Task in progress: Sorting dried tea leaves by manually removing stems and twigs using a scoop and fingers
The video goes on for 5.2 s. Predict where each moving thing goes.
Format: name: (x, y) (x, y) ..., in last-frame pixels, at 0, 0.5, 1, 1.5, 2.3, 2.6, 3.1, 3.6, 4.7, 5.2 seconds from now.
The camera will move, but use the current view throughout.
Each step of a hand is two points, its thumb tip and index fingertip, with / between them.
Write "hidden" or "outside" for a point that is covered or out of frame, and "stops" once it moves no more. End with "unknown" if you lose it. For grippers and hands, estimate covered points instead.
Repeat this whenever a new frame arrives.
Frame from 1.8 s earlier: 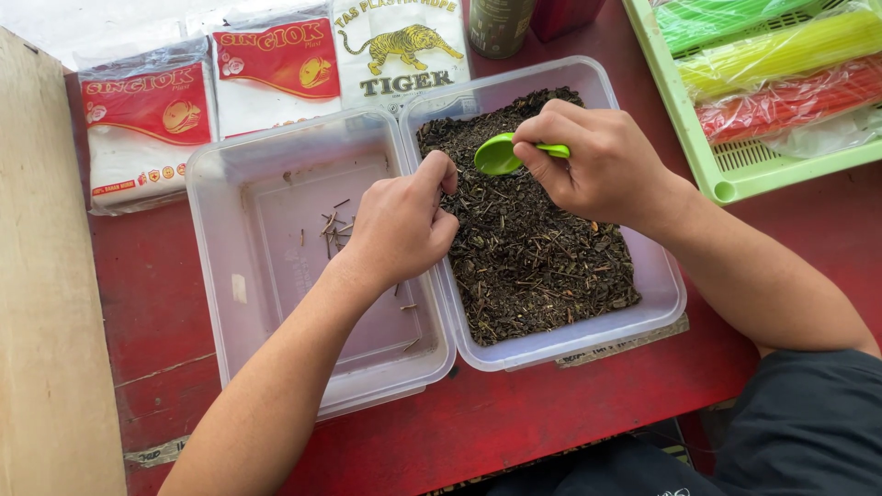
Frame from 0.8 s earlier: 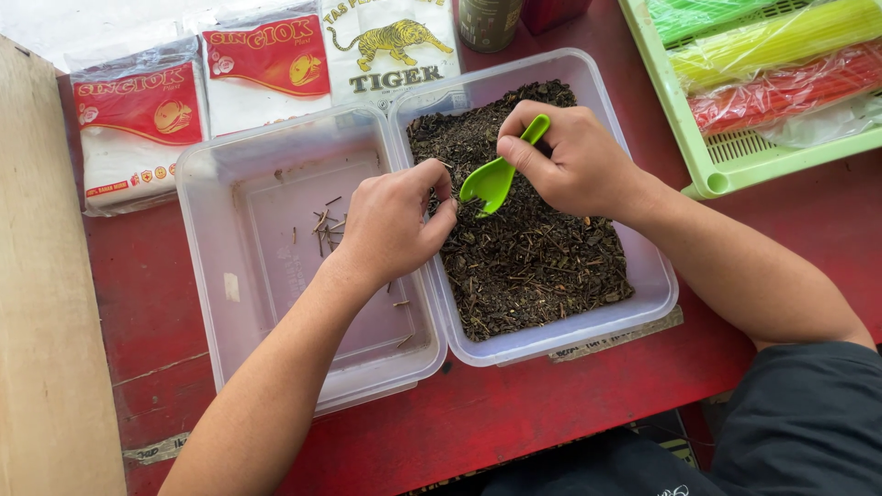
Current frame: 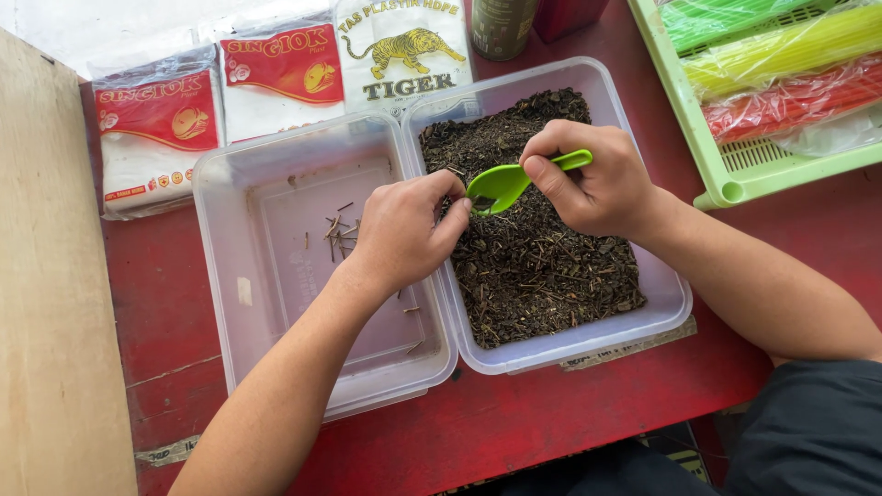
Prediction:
green plastic spoon: (520, 176) (524, 167) (519, 178) (521, 172) (526, 163) (525, 164) (522, 169) (521, 174) (522, 167) (528, 157)
left hand: (467, 204)/(460, 205) (462, 212)/(461, 201) (462, 209)/(462, 200) (462, 194)/(465, 195) (462, 206)/(459, 200) (458, 216)/(455, 209) (455, 200)/(461, 201) (471, 207)/(464, 206) (469, 195)/(465, 201) (386, 244)/(387, 253)
right hand: (527, 150)/(519, 162) (536, 181)/(530, 175) (535, 207)/(523, 194) (538, 202)/(527, 185) (542, 190)/(532, 174) (540, 191)/(530, 175) (536, 193)/(528, 181) (538, 132)/(532, 148) (536, 138)/(533, 153) (550, 128)/(544, 136)

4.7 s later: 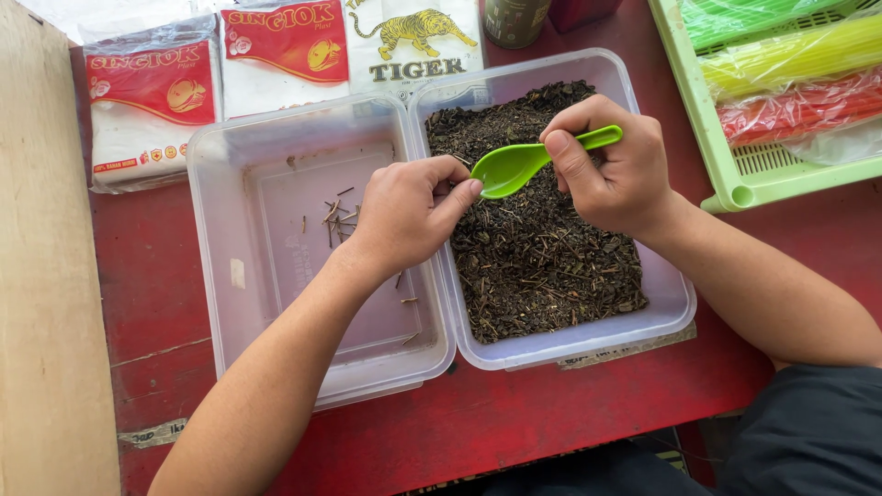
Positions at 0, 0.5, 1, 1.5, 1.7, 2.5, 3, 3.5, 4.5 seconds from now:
left hand: (476, 184)/(471, 190) (387, 230)/(388, 239) (429, 203)/(425, 200) (460, 195)/(456, 189) (463, 198)/(455, 191) (470, 202)/(456, 190) (477, 205)/(460, 191) (495, 187)/(464, 203) (482, 215)/(467, 209)
right hand: (549, 127)/(545, 142) (565, 118)/(558, 125) (544, 147)/(541, 146) (552, 152)/(548, 150) (534, 155)/(528, 151) (538, 159)/(529, 159) (543, 153)/(533, 158) (555, 138)/(549, 140) (551, 167)/(545, 164)

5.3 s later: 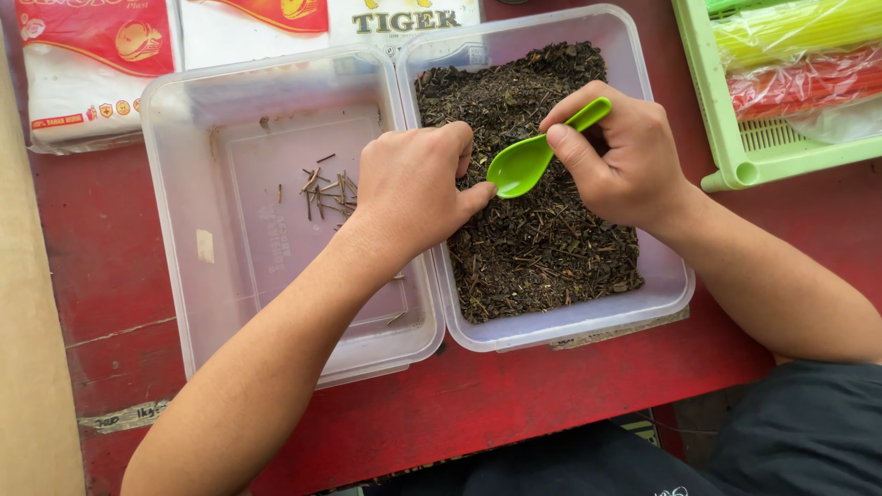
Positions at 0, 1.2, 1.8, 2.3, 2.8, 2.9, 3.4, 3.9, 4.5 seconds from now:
green plastic spoon: (539, 152) (543, 158) (546, 164) (544, 165) (551, 142) (547, 139) (548, 129) (529, 178) (549, 150)
left hand: (484, 186)/(452, 179) (484, 199)/(455, 177) (483, 198)/(456, 179) (497, 196)/(455, 173) (498, 168)/(459, 184) (509, 175)/(461, 191) (495, 173)/(461, 188) (414, 174)/(402, 195) (380, 186)/(372, 201)
right hand: (554, 127)/(549, 129) (554, 125)/(552, 133) (558, 130)/(556, 139) (556, 132)/(555, 141) (564, 106)/(560, 119) (566, 102)/(558, 114) (570, 102)/(562, 106) (547, 173)/(536, 166) (564, 140)/(558, 142)

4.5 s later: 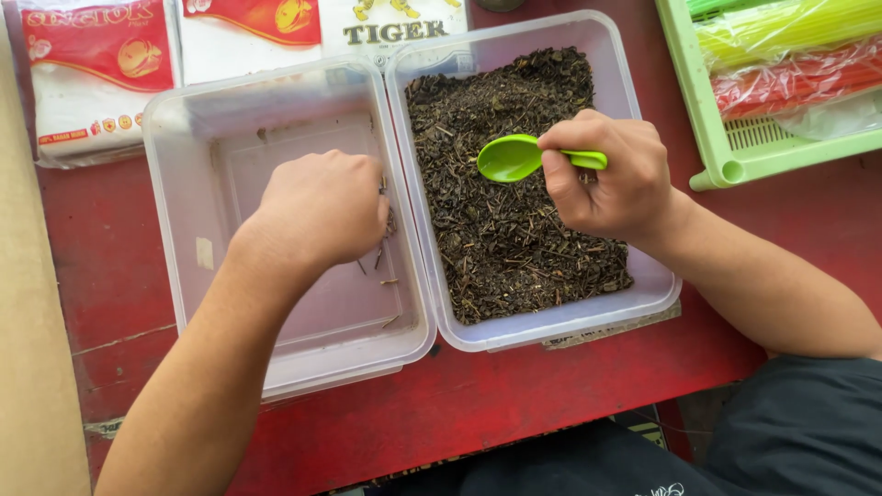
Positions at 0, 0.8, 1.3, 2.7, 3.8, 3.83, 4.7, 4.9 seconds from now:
green plastic spoon: (531, 154) (530, 161) (569, 138) (584, 242) (551, 137) (549, 137) (570, 142) (564, 144)
left hand: (371, 193)/(363, 207) (421, 171)/(436, 153) (427, 169)/(436, 161) (422, 170)/(437, 157) (427, 163)/(438, 160) (426, 162)/(438, 159) (475, 158)/(434, 167) (475, 158)/(435, 162)
right hand: (545, 145)/(539, 146) (541, 155)/(539, 154) (568, 134)/(571, 140) (554, 225)/(600, 228) (568, 128)/(569, 132) (568, 127)/(568, 130) (598, 119)/(591, 131) (590, 116)/(583, 129)

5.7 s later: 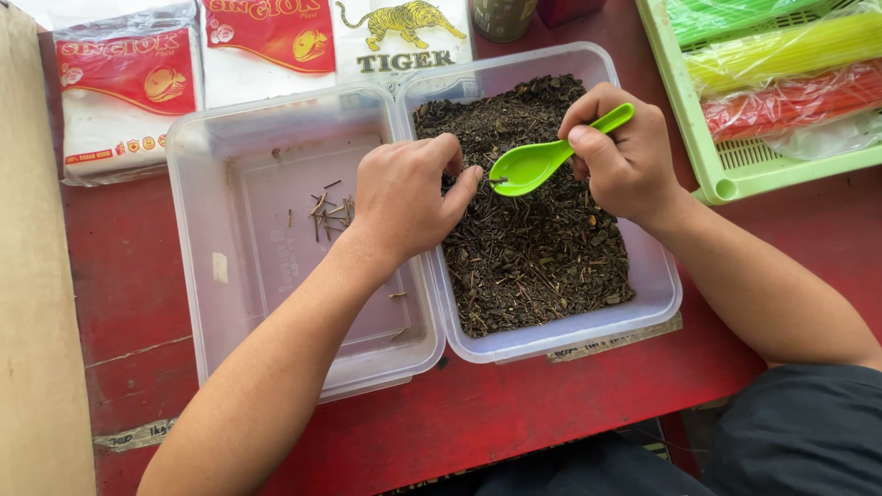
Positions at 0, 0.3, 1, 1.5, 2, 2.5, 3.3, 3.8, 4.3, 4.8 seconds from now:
green plastic spoon: (554, 154) (554, 151) (541, 155) (547, 154) (553, 155) (559, 155) (547, 161) (542, 156) (541, 155) (560, 175)
left hand: (477, 171)/(448, 176) (473, 166)/(454, 173) (484, 178)/(468, 181) (483, 190)/(468, 186) (466, 202)/(476, 196) (471, 189)/(479, 186) (380, 167)/(362, 190) (420, 177)/(408, 184) (465, 199)/(466, 192) (467, 193)/(469, 187)
right hand: (576, 128)/(567, 139) (581, 129)/(570, 137) (563, 142)/(553, 148) (568, 148)/(557, 156) (569, 146)/(562, 156) (579, 150)/(571, 156) (569, 176)/(553, 169) (577, 180)/(541, 159) (569, 165)/(542, 151) (576, 164)/(570, 175)

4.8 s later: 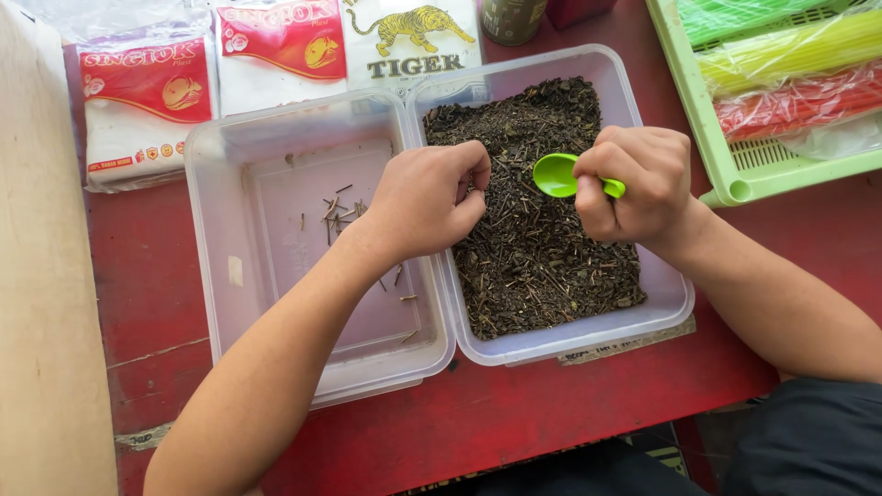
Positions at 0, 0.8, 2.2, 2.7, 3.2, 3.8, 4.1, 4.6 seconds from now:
green plastic spoon: (569, 176) (565, 177) (555, 177) (557, 168) (550, 160) stops
left hand: (475, 195)/(477, 189) (487, 191)/(479, 190) (475, 205)/(482, 203) (486, 188)/(485, 192) (490, 184)/(483, 193) (481, 186)/(481, 194) (477, 176)/(483, 184) (352, 238)/(353, 254)
right hand: (585, 166)/(579, 176) (582, 148)/(569, 163) (574, 154)/(563, 170) (577, 156)/(567, 162) (569, 172)/(560, 170) (569, 171)/(558, 166) (569, 168)/(559, 157) (568, 163)/(563, 158)

